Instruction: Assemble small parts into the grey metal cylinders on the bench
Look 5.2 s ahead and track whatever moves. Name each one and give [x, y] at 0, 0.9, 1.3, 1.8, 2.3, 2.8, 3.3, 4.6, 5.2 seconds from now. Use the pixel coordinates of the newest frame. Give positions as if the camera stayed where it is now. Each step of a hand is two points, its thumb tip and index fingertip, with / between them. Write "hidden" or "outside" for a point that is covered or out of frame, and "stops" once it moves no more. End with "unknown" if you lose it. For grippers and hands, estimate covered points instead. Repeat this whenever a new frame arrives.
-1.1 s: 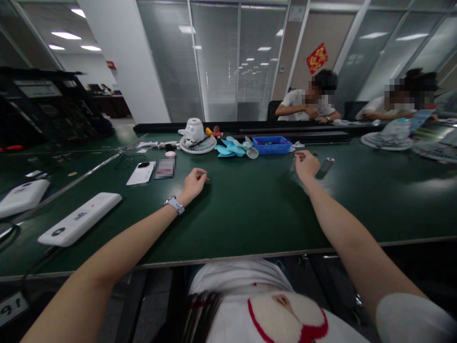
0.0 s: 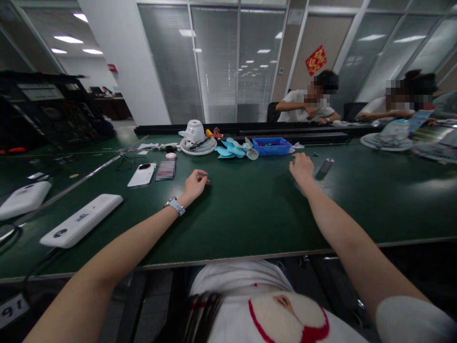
grey metal cylinder: [292, 164] [291, 163] [230, 182] [230, 185] [228, 184] [301, 163] stops
left hand: [206, 177]/[206, 175] [207, 177]/[207, 174] [221, 177]/[223, 173] [226, 180]/[231, 179] [220, 180]/[216, 176] [204, 173]/[206, 172] [200, 174]/[206, 176] stops
right hand: [292, 162]/[292, 156] [283, 162]/[291, 160] [225, 187]/[230, 179] [222, 192]/[228, 185] [225, 189]/[230, 181] [295, 163]/[304, 162] [225, 188]/[220, 180] [303, 158]/[301, 155] [298, 162]/[298, 157]

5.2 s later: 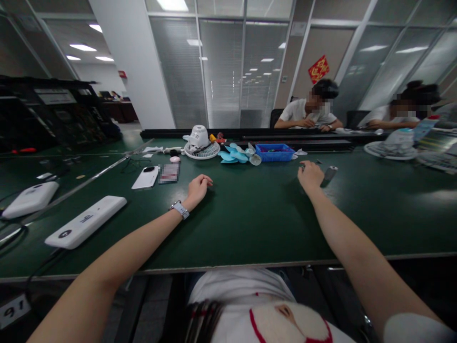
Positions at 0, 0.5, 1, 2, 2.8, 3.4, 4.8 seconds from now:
grey metal cylinder: [303, 171] [305, 169] [305, 171] [233, 187] [301, 172] stops
left hand: [205, 180]/[211, 182] [205, 181]/[211, 182] [206, 181]/[211, 182] [230, 178]/[229, 178] [215, 178]/[216, 179] [209, 177]/[209, 177] [210, 178]/[210, 178]
right hand: [301, 169]/[301, 164] [301, 169]/[305, 164] [297, 170]/[305, 169] [226, 194]/[231, 187] [295, 171]/[301, 169] [224, 197]/[218, 191] [303, 164]/[300, 161]

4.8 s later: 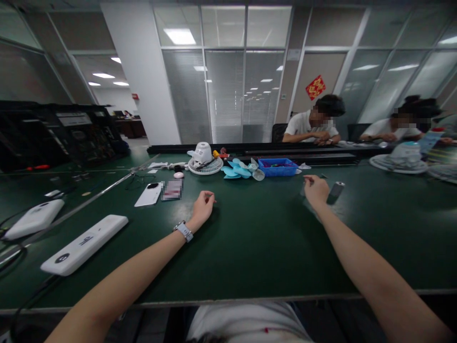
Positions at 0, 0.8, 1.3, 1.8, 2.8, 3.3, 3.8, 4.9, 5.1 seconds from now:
grey metal cylinder: [303, 190] [303, 190] hidden hidden [249, 195] [237, 208] [235, 207] [306, 191] [306, 191]
left hand: [213, 196]/[213, 195] [214, 197]/[213, 195] [214, 197]/[213, 195] [214, 198]/[213, 195] [228, 199]/[229, 193] [235, 201]/[237, 201] [225, 201]/[226, 202] [214, 193]/[213, 196] [214, 193]/[213, 197]
right hand: [308, 180]/[304, 177] [304, 183]/[304, 179] [303, 183]/[304, 182] [303, 182]/[304, 181] [246, 197]/[249, 192] [230, 212]/[232, 204] [229, 214]/[232, 204] [239, 203]/[236, 191] [225, 214]/[219, 211]

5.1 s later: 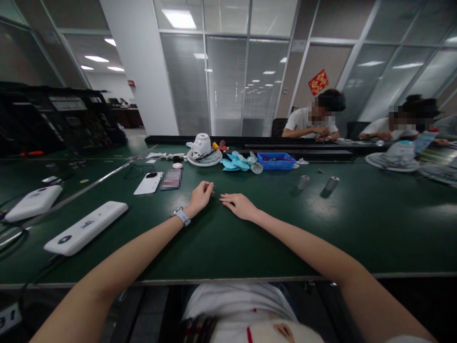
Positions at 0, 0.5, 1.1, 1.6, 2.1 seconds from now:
right hand: [223, 204]/[217, 200] [279, 178]/[273, 174] [308, 175]/[303, 171] [303, 176]/[303, 171] [302, 180]/[301, 175]

